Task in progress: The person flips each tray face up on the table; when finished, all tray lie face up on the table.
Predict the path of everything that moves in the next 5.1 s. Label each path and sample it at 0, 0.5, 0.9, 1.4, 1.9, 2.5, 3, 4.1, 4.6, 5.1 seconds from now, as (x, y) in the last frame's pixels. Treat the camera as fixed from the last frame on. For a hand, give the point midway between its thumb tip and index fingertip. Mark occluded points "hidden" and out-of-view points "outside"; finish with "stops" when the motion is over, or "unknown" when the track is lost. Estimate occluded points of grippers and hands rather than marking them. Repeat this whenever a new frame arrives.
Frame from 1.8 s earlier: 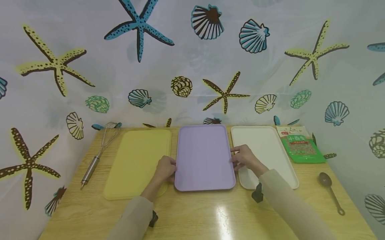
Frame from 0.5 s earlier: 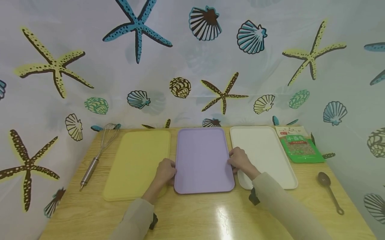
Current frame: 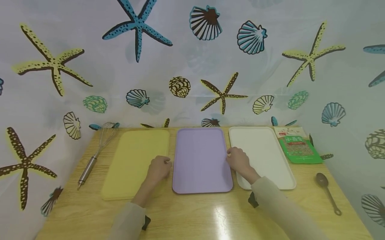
left hand: (163, 158) (128, 160) (114, 163) (116, 163) (115, 163) (115, 163) (114, 163) (114, 179) (113, 183) (114, 183)
right hand: (215, 151) (182, 154) (157, 157) (154, 158) (150, 166) (155, 159) (156, 154) (154, 151) (153, 149) (152, 147)

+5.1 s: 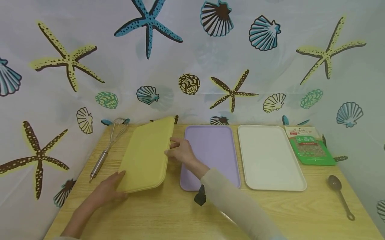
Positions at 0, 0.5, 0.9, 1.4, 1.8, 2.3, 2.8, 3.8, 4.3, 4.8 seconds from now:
yellow plastic tray: (147, 155) (147, 153) (147, 151) (149, 147) (147, 145) (144, 153) (141, 151) (137, 154) (133, 159) (135, 160)
left hand: (124, 177) (124, 179) (127, 178) (135, 172) (136, 165) (131, 165) (122, 163) (105, 163) (97, 165) (95, 170)
right hand: (161, 143) (157, 139) (155, 135) (150, 132) (144, 129) (138, 130) (154, 145) (155, 161) (156, 164) (160, 158)

